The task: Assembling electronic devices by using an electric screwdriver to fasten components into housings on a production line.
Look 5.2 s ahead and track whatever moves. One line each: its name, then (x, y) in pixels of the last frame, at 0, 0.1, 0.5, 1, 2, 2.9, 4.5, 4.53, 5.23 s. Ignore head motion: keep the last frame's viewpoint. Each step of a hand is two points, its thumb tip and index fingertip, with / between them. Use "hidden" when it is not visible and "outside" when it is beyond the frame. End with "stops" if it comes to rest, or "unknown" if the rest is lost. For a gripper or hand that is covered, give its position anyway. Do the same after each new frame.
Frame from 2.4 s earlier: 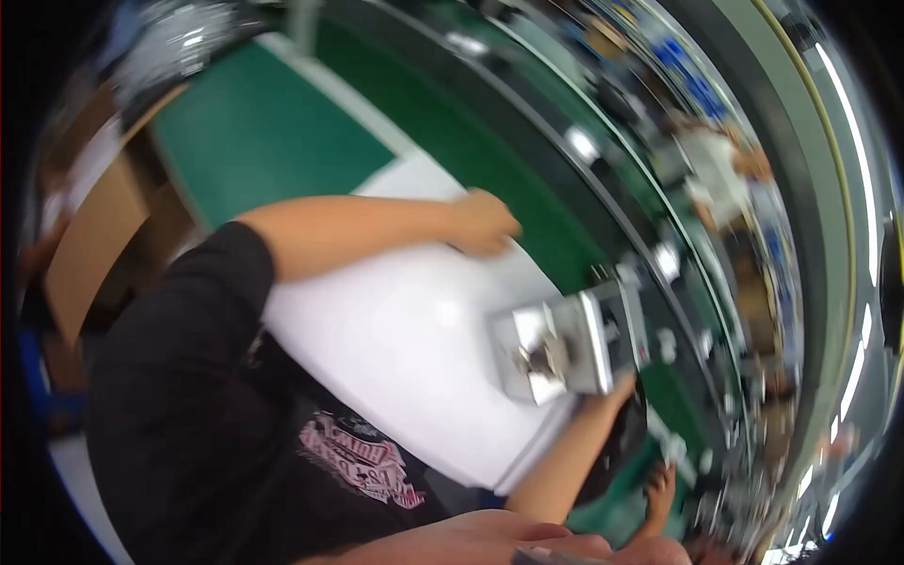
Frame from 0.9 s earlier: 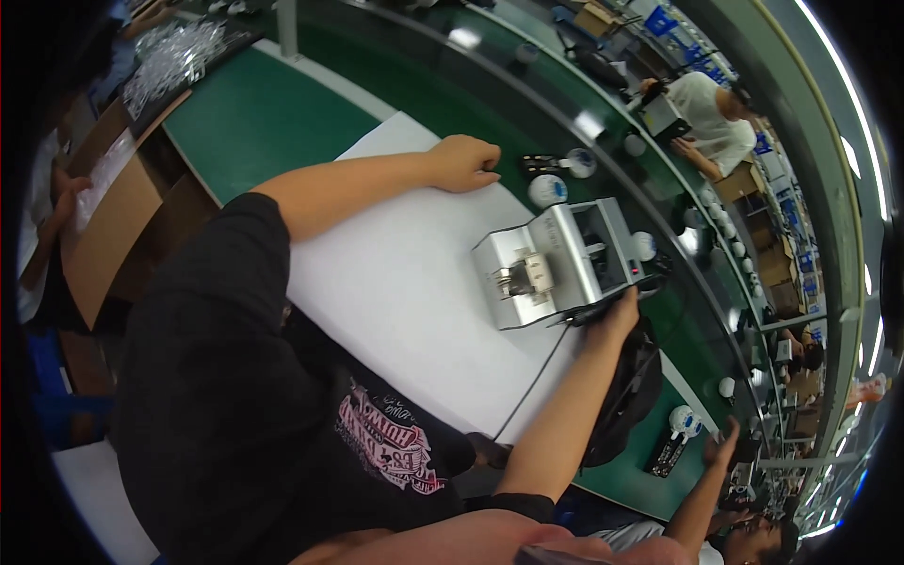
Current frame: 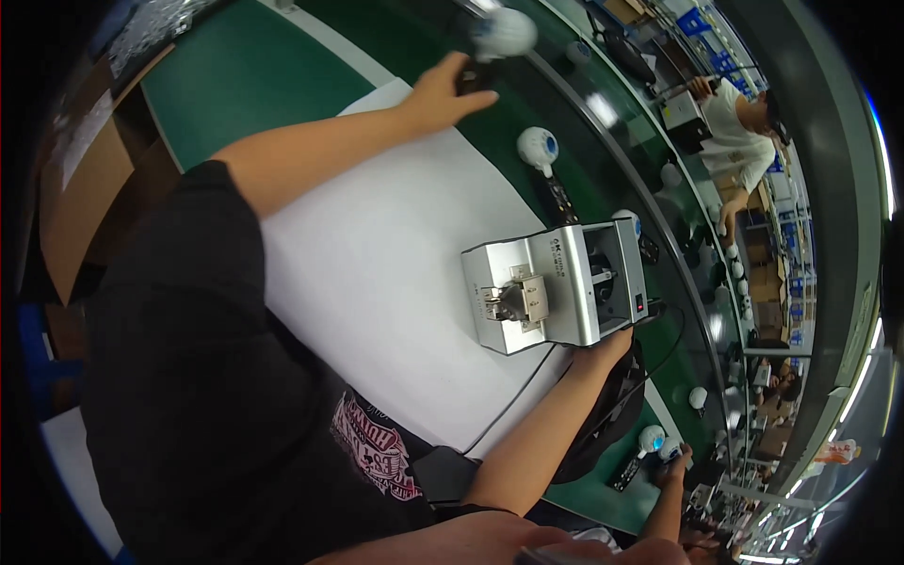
black device with white ball head: (490, 49) (437, 67) (439, 138) (447, 154) (436, 302) (446, 305) (439, 302) (439, 300) (448, 290)
black electric screwdriver: hidden hidden hidden hidden (600, 373) (527, 333) (546, 369) (568, 385) (508, 408)
left hand: (495, 92)/(479, 76) (474, 81)/(464, 57) (472, 121)/(483, 87) (477, 130)/(467, 93) (419, 269)/(447, 227) (423, 275)/(445, 237) (416, 265)/(437, 229) (416, 265)/(437, 229) (423, 256)/(443, 219)
right hand: (627, 297)/(619, 278) (629, 299)/(623, 279) (673, 458)/(670, 446) (618, 295)/(613, 276) (614, 452)/(659, 333) (580, 414)/(565, 281) (599, 467)/(613, 316) (608, 471)/(630, 327) (550, 499)/(572, 369)

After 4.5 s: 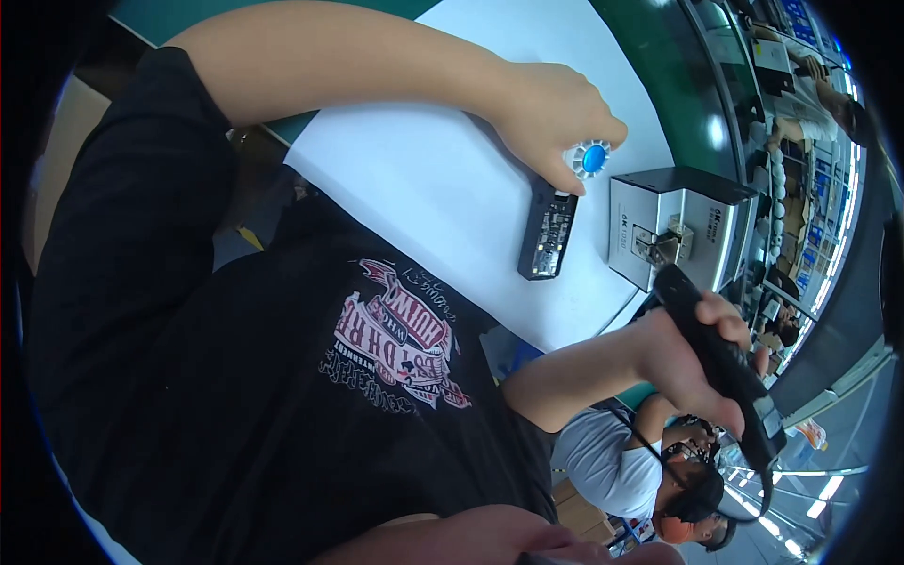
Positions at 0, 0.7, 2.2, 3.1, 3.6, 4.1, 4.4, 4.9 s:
black device with white ball head: (561, 206) (569, 197) (580, 195) (578, 181) outside outside stops
black electric screwdriver: (718, 360) (663, 362) (657, 365) (644, 335) (610, 302) (606, 309) (606, 311) (693, 304)
left hand: (570, 183)/(594, 146) (582, 177)/(600, 136) (586, 169)/(606, 133) (591, 170)/(611, 129) outside outside outside outside
right hand: (731, 436)/(767, 333) (684, 443)/(720, 346) (685, 445)/(724, 342) (681, 362)/(676, 331) (650, 342)/(639, 313) (652, 329)/(639, 302) (657, 331)/(639, 305) (734, 300)/(716, 282)

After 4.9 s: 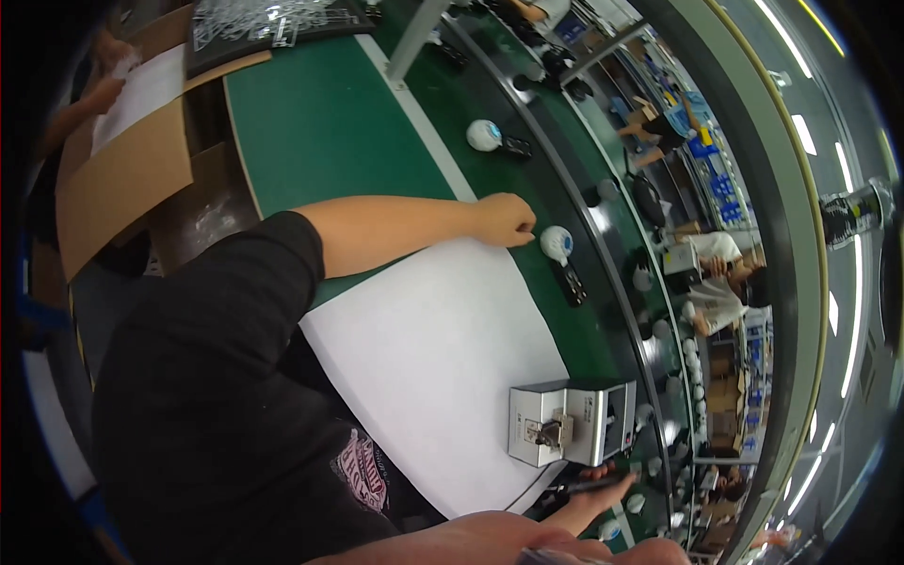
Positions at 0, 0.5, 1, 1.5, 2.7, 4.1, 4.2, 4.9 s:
black electric screwdriver: (593, 484) (557, 464) (555, 458) hidden hidden (551, 459) (550, 462) (581, 430)
left hand: (526, 240)/(515, 234) (520, 242)/(507, 232) (518, 230)/(536, 196) (523, 201)/(527, 173) (537, 182)/(527, 209) (528, 197)/(514, 209) (526, 197)/(513, 209) (548, 259)/(547, 236)
right hand: (634, 471)/(613, 463) (603, 437)/(597, 423) (596, 432)/(592, 421) unknown

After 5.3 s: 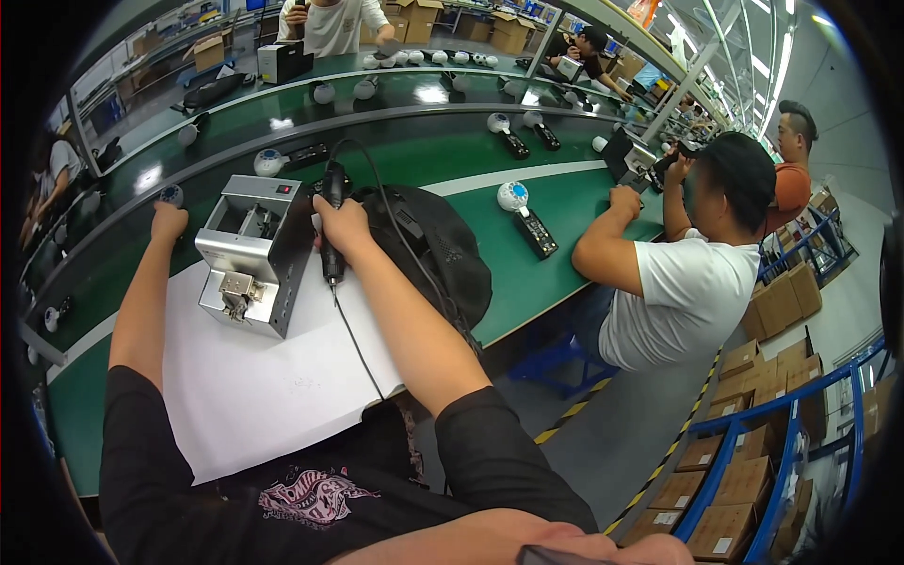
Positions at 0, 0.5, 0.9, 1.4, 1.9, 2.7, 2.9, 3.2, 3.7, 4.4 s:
black device with white ball head: (171, 199) (168, 260) (164, 277) (164, 277) (166, 275) (182, 274) (180, 271) (183, 277) (177, 278) (175, 276)
left hand: (186, 210)/(163, 208) (165, 234)/(174, 236) (143, 240)/(174, 256) (142, 242)/(173, 264) (144, 238)/(173, 265) (182, 261)/(198, 263) (180, 255)/(198, 261) (183, 259)/(194, 268) (166, 249)/(187, 270) (161, 249)/(186, 271)

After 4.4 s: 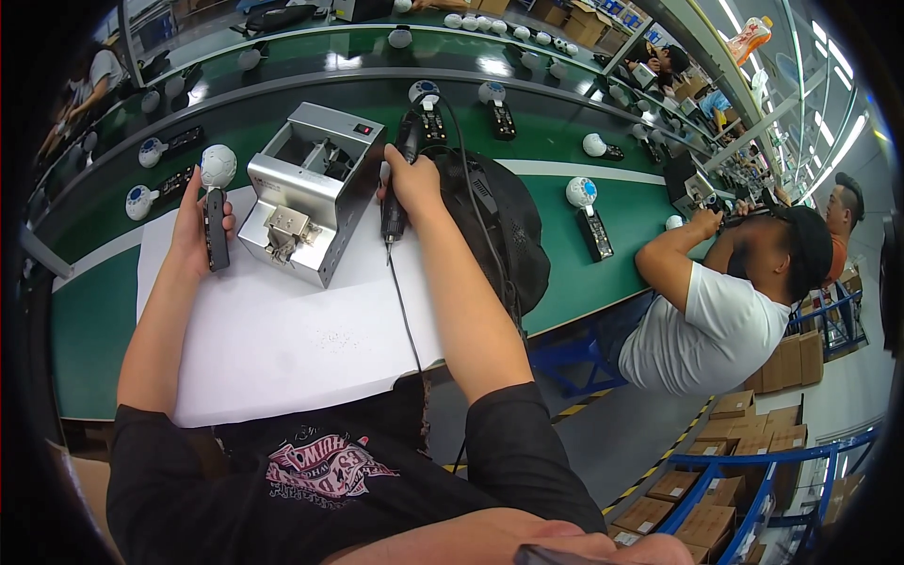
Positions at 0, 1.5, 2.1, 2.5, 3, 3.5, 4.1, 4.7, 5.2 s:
black electric screwdriver: (401, 177) (400, 177) (401, 176) (402, 176) (402, 176) (416, 206) (437, 211) (436, 210) (426, 209)
black device with white ball head: (216, 202) (218, 203) (220, 205) (222, 205) (212, 210) (213, 232) (220, 235) (219, 249) (218, 247)
left hand: (197, 168)/(221, 196) (215, 187)/(229, 177) (216, 184)/(228, 179) (220, 186)/(231, 180) (195, 171)/(229, 179) (206, 192)/(226, 197) (226, 220)/(210, 191) (226, 233)/(212, 197) (211, 195)/(195, 174)
right hand: (388, 148)/(393, 169) (387, 148)/(393, 169) (388, 147)/(393, 170) (389, 147)/(392, 170) (390, 147)/(393, 170) (407, 150)/(406, 167) (402, 163)/(401, 154) (387, 172)/(390, 152) (401, 168)/(399, 162)

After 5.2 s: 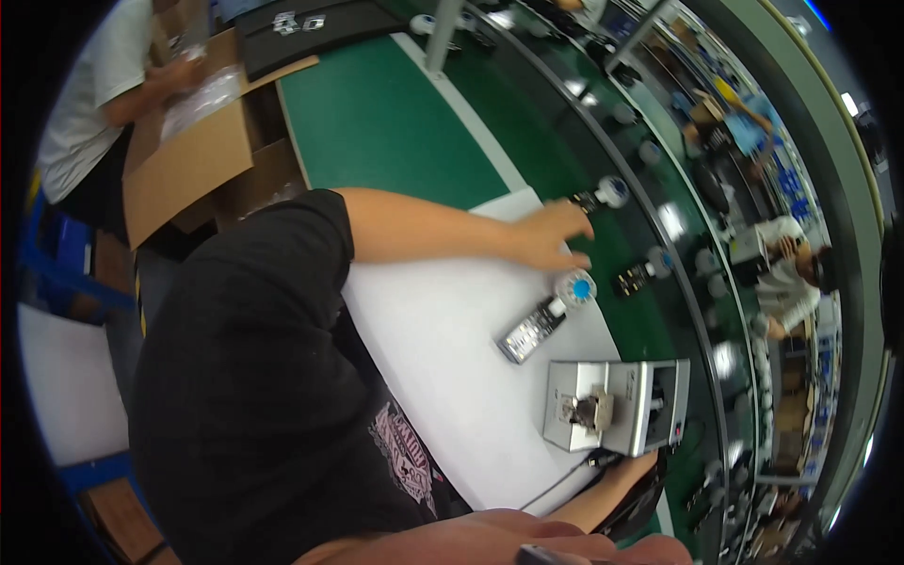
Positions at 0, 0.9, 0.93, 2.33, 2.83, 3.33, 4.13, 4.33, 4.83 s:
black electric screwdriver: (614, 455) (633, 426) (633, 422) (616, 441) (619, 454) (660, 532) (613, 463) (603, 456) (596, 448)
black device with white ball head: (549, 315) (549, 315) (549, 315) (549, 315) (545, 319) (522, 384) (517, 394) stops
black device with white ball head: (600, 196) (633, 214) (630, 200) (471, 146) (447, 147) (447, 147) hidden hidden hidden
black device with white ball head: (646, 271) (631, 246) (628, 233) (484, 179) (458, 184) (458, 184) hidden hidden hidden
left hand: (580, 266)/(591, 233) (630, 225)/(607, 201) (628, 211)/(604, 194) (467, 193)/(453, 163) (576, 315)/(597, 280) (549, 377)/(578, 348) (536, 386)/(556, 361) stops
right hand: (643, 423)/(645, 412) (654, 408)/(633, 416) (656, 403)/(634, 412) (655, 419)/(645, 416) (655, 418)/(652, 405) outside/(706, 518) (646, 528)/(663, 441) (632, 513)/(655, 426) (623, 512)/(634, 422)

